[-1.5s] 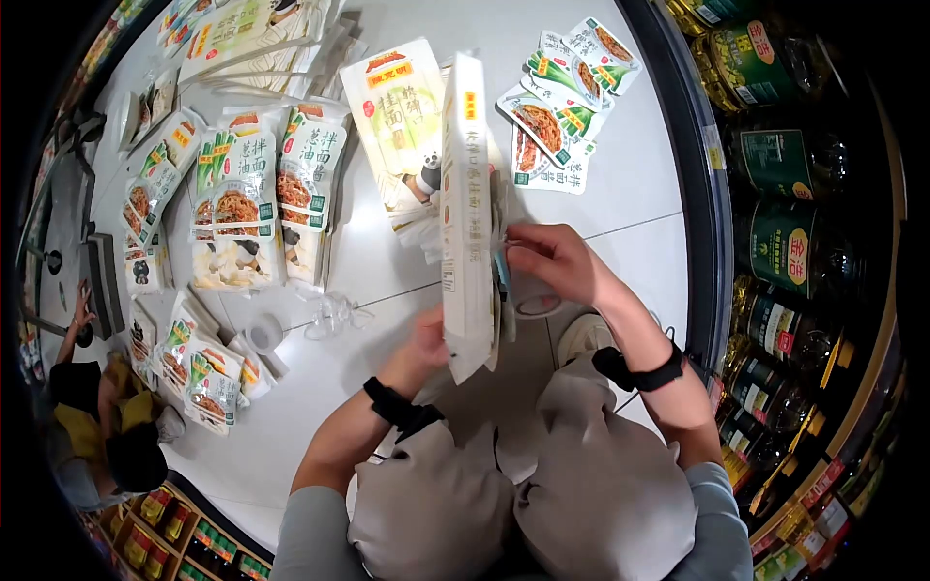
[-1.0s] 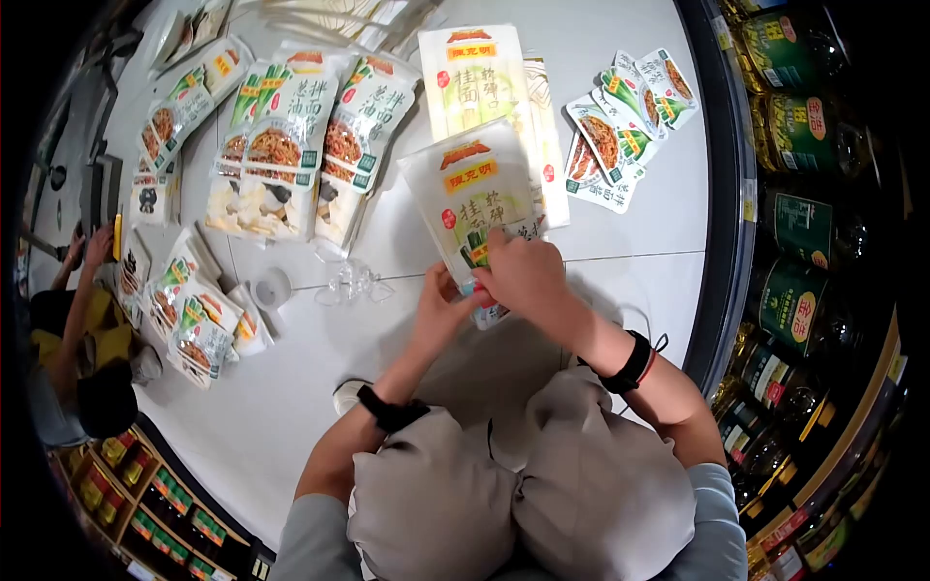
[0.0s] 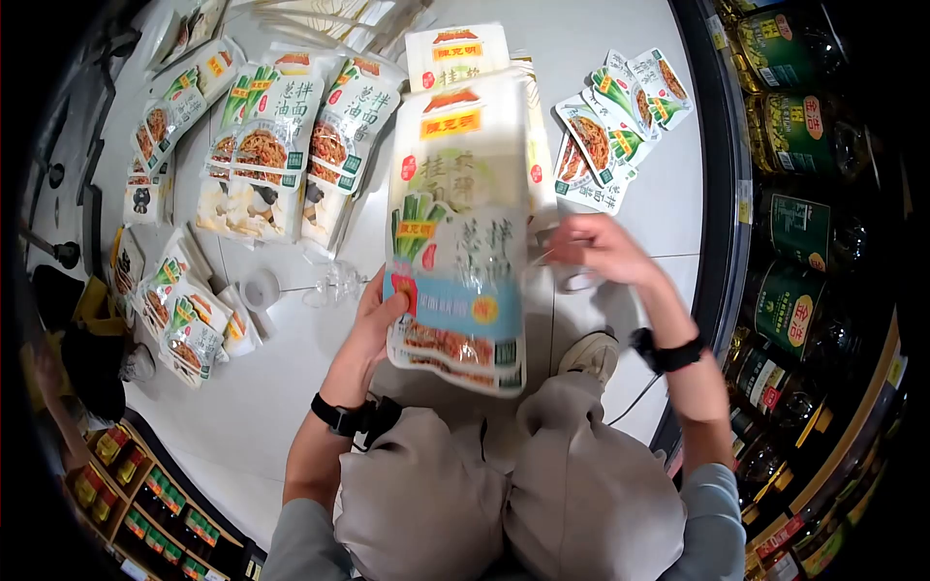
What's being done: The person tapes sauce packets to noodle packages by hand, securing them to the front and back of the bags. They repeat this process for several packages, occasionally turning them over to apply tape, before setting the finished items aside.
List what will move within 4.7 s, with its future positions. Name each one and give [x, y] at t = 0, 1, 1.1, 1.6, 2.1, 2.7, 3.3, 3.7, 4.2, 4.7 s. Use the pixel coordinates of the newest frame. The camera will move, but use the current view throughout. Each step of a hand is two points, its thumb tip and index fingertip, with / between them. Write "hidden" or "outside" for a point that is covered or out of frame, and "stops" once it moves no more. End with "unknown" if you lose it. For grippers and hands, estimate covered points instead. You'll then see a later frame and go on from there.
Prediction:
noodle pack with sauce packets and blue label: [459, 232] [471, 221] [465, 221] [441, 196] [501, 265] [463, 229] [454, 235] [489, 260] [461, 239] [494, 270]
clear tape roll: [578, 277] [578, 277] [578, 277] [622, 346] [574, 313] [537, 289] [537, 289] [537, 289] [537, 289] hidden
left hand: [404, 290]/[414, 252] [431, 274]/[416, 239] [419, 268]/[409, 238] [388, 250]/[390, 213] [412, 305]/[459, 275] [436, 292]/[432, 263] [407, 287]/[416, 262] [428, 316]/[465, 292] [424, 282]/[422, 255] [414, 321]/[446, 299]
right hand: [557, 251]/[548, 247] [505, 265]/[517, 238] [553, 272]/[556, 254] [619, 322]/[628, 319] [480, 246]/[441, 192] [485, 259]/[487, 233] [560, 271]/[550, 252] [468, 300]/[440, 227] [515, 279]/[512, 255] [479, 292]/[448, 252]

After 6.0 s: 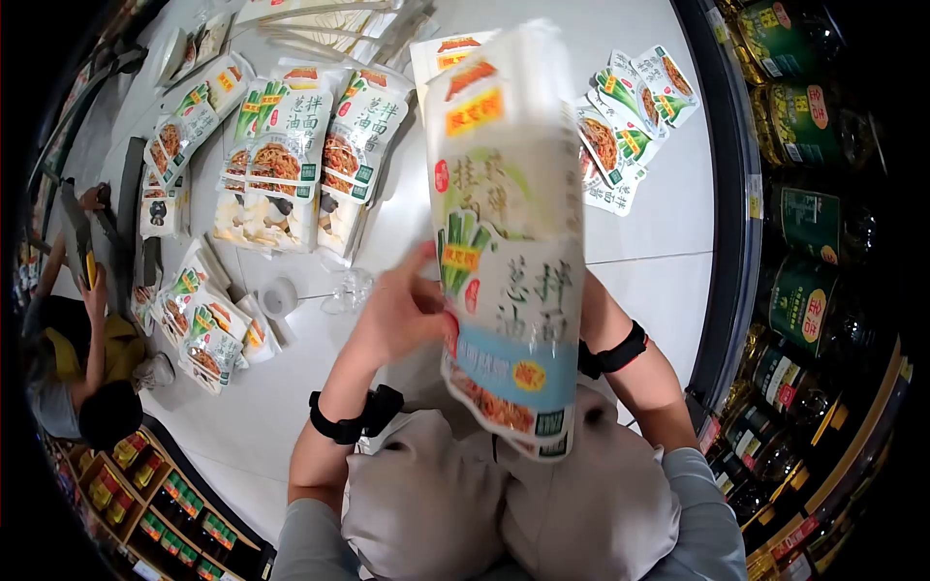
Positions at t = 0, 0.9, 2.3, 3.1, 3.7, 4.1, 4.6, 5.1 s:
noodle pack with sauce packets and blue label: [509, 247] [448, 242] [277, 206] [470, 179] [471, 170] [470, 168] [473, 167] [470, 179]
left hand: [454, 327]/[464, 269] [433, 262]/[433, 252] [289, 267]/[276, 239] [454, 216]/[427, 200] [489, 209]/[489, 201] [488, 202]/[484, 194] [485, 207]/[491, 195] [453, 264]/[443, 233]
right hand: [482, 273]/[464, 226] [538, 259]/[541, 253] [508, 260]/[508, 242] [508, 184]/[508, 179] [508, 184]/[509, 179] [510, 188]/[509, 182] [500, 203]/[502, 199] [482, 256]/[504, 213]

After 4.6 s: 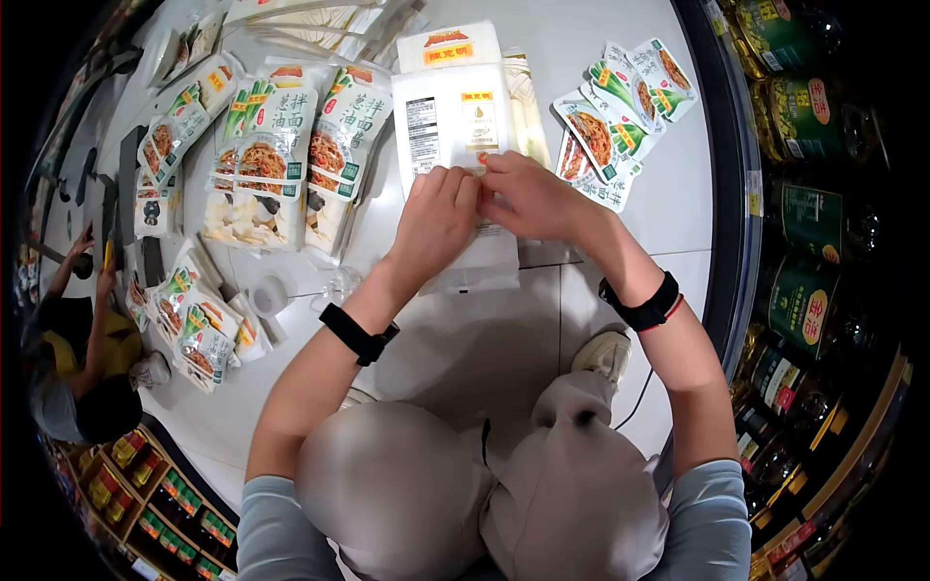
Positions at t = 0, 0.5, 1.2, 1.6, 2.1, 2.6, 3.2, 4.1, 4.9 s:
noodle pack with sauce packets and blue label: [458, 163] [452, 176] [545, 174] [516, 182] [529, 191] [453, 171] [448, 183] [353, 185] [255, 335]
left hand: [471, 204]/[476, 191] [438, 263]/[429, 230] [451, 234]/[437, 221] [455, 249]/[443, 227] [471, 267]/[473, 256] [417, 276]/[413, 258] [407, 266]/[414, 256] [305, 326]/[340, 253] [247, 407]/[271, 367]
right hand: [486, 200]/[489, 196] [465, 255]/[488, 210] [552, 221]/[561, 200] [540, 263]/[540, 209] [534, 270]/[553, 221] [478, 256]/[492, 192] [483, 256]/[481, 222] [421, 302]/[410, 217] [276, 293]/[285, 263]

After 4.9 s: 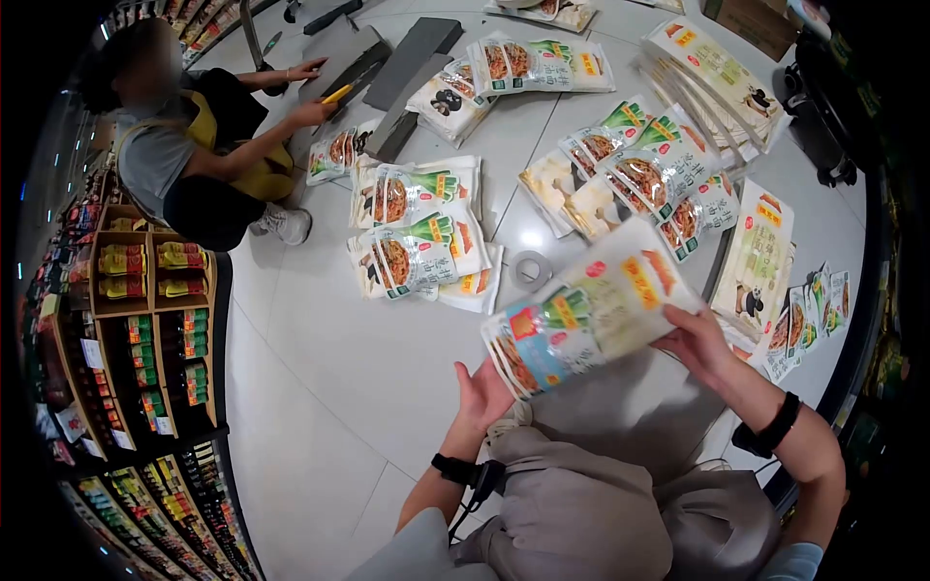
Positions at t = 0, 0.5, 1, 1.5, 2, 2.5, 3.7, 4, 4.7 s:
noodle pack with sauce packets and blue label: [589, 308] [419, 259] [420, 266] [427, 255] [438, 232] [428, 242] stops
noodle pack with green sauce packets: [541, 65] [541, 65] [541, 65] [541, 65] [541, 65] [545, 66] [562, 103] [560, 104] [553, 231]
left hand: [462, 351]/[515, 334] [349, 240]/[347, 234] [370, 199]/[370, 194] [369, 256]/[382, 251] [423, 274]/[424, 241] [509, 65]/[471, 53] [530, 119]/[528, 121] [535, 100]/[538, 99] [479, 297]/[493, 270]
right hand: [667, 299]/[658, 278] [466, 299]/[470, 303] [465, 304]/[483, 303] [480, 230]/[493, 234] [511, 241]/[528, 221] [696, 327]/[689, 327] [597, 199]/[588, 193] [596, 242]/[587, 238] [559, 248]/[573, 235]

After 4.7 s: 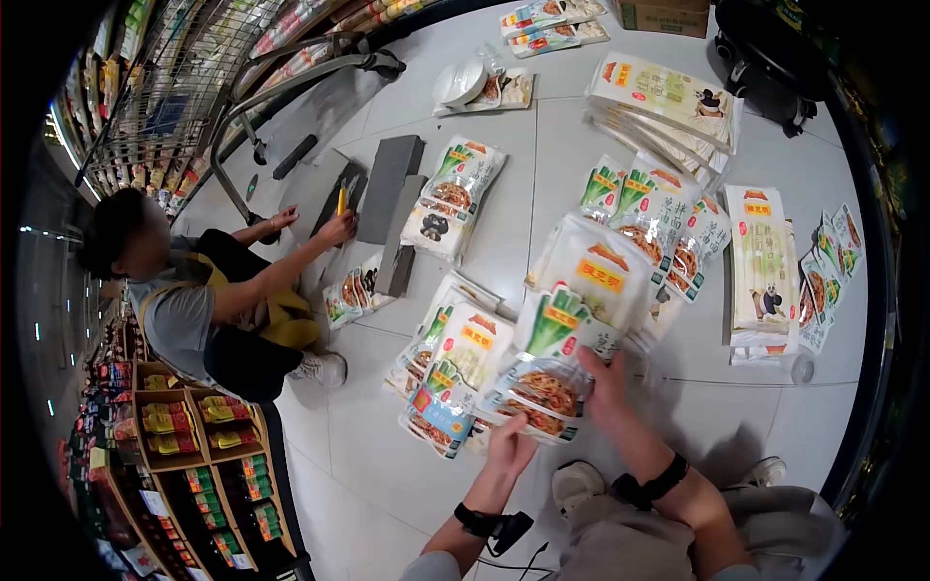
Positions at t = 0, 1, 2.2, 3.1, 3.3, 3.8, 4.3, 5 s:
noodle pack with sauce packets and blue label: [456, 375] [456, 375] [456, 375] [462, 374] [461, 374] [462, 388] [525, 435] [535, 436]
noodle pack with green sauce packets: [570, 328] [624, 340] [605, 338] [526, 436] [526, 436] [526, 436] hidden hidden
left hand: [522, 412]/[527, 381] [598, 418]/[621, 387] [528, 378]/[523, 359] [436, 426]/[413, 432] [433, 421]/[422, 424] [440, 437]/[417, 431] [499, 480]/[488, 469] [432, 388]/[396, 375]
right hand: [579, 347]/[588, 327] [643, 308]/[636, 291] [633, 314]/[628, 290] [541, 446]/[544, 458] [527, 386]/[531, 390] [512, 367]/[514, 340] [568, 402]/[570, 376] [614, 317]/[627, 282]

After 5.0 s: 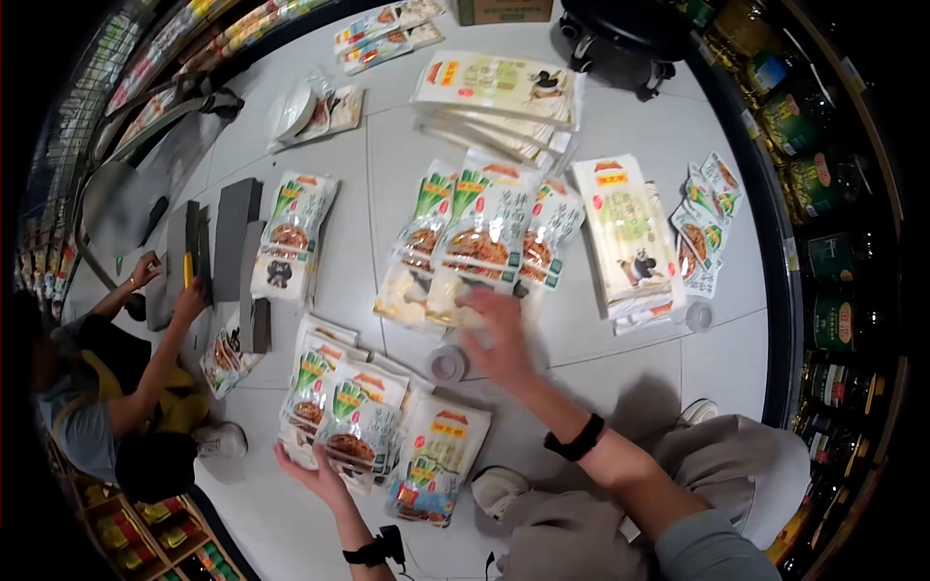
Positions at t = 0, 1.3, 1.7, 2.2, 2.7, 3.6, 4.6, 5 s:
stack of noodle packs with sauce packets: [480, 240] [418, 217] [428, 221] [420, 222] stops
left hand: [318, 440]/[281, 437] [374, 287]/[336, 265] [377, 287]/[344, 262] [297, 266]/[261, 281] [281, 272]/[286, 278] [392, 251]/[363, 222] [608, 280]/[583, 266] [421, 435]/[416, 428]
right hand: [468, 330]/[472, 292] [464, 256]/[474, 238] [479, 266]/[484, 248] [613, 334]/[612, 319] [718, 344]/[712, 335] [707, 339]/[703, 327] [677, 272]/[683, 249] [659, 266]/[671, 236]

